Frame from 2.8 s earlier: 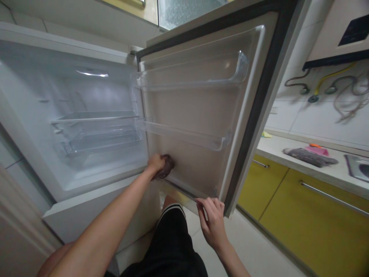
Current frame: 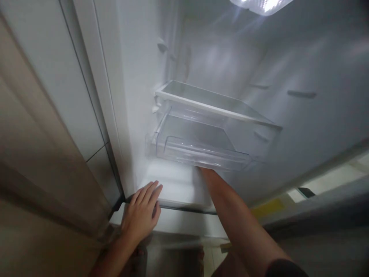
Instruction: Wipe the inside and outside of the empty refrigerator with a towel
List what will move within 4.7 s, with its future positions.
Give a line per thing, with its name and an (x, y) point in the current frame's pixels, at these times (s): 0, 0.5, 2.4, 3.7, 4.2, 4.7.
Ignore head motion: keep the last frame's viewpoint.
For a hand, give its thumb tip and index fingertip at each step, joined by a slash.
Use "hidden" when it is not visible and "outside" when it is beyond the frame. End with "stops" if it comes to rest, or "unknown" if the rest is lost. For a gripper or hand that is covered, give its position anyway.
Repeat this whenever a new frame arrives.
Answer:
gray-brown patterned towel: (172, 189) (167, 164) (171, 166) hidden hidden (170, 166)
left hand: (156, 202)/(163, 186) (153, 201)/(161, 186) (153, 206)/(164, 193) (156, 207)/(166, 192) (156, 211)/(165, 191) (154, 205)/(166, 190)

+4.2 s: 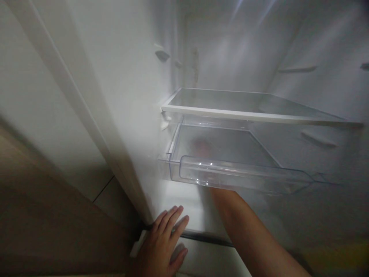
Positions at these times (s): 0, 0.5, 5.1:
left hand: (182, 244)/(189, 219) (178, 236)/(189, 219) (189, 265)/(189, 255)

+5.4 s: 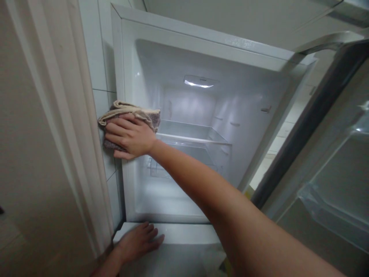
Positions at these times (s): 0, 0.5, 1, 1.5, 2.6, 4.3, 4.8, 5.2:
gray-brown patterned towel: (130, 123) (132, 177) (137, 205) (157, 204) (210, 217) hidden (200, 257) (191, 238)
clear plastic fridge drawer: (184, 159) (184, 159) (184, 159) (184, 159) (184, 159) (172, 250) (174, 221) (177, 223)
left hand: (154, 245)/(162, 237) (154, 251)/(164, 248) (150, 255)/(155, 255) (148, 249)/(160, 252) (182, 176)/(184, 159) outside/(158, 262) (166, 253)/(165, 225) (166, 257)/(171, 235)
right hand: (115, 153)/(115, 147) (120, 206)/(114, 199) (121, 232)/(121, 232) (141, 233)/(140, 226) (196, 231)/(194, 221) unknown

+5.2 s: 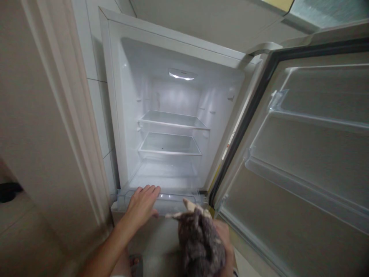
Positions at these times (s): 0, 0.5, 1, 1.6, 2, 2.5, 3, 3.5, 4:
gray-brown patterned towel: (176, 203) (167, 188) (175, 170) (150, 186) (174, 193) (178, 178) (152, 178) (173, 191) (176, 175)
clear plastic fridge drawer: (163, 190) (162, 193) (160, 193) (160, 190) (161, 190) (163, 198) (162, 196) (161, 190) (162, 197)
left hand: (155, 212)/(158, 198) (163, 222)/(160, 212) (168, 222)/(165, 213) (165, 220)/(160, 210) (160, 218)/(158, 208) (161, 233)/(157, 219) (162, 230)/(158, 217) (161, 216)/(159, 205) (163, 236)/(160, 221)

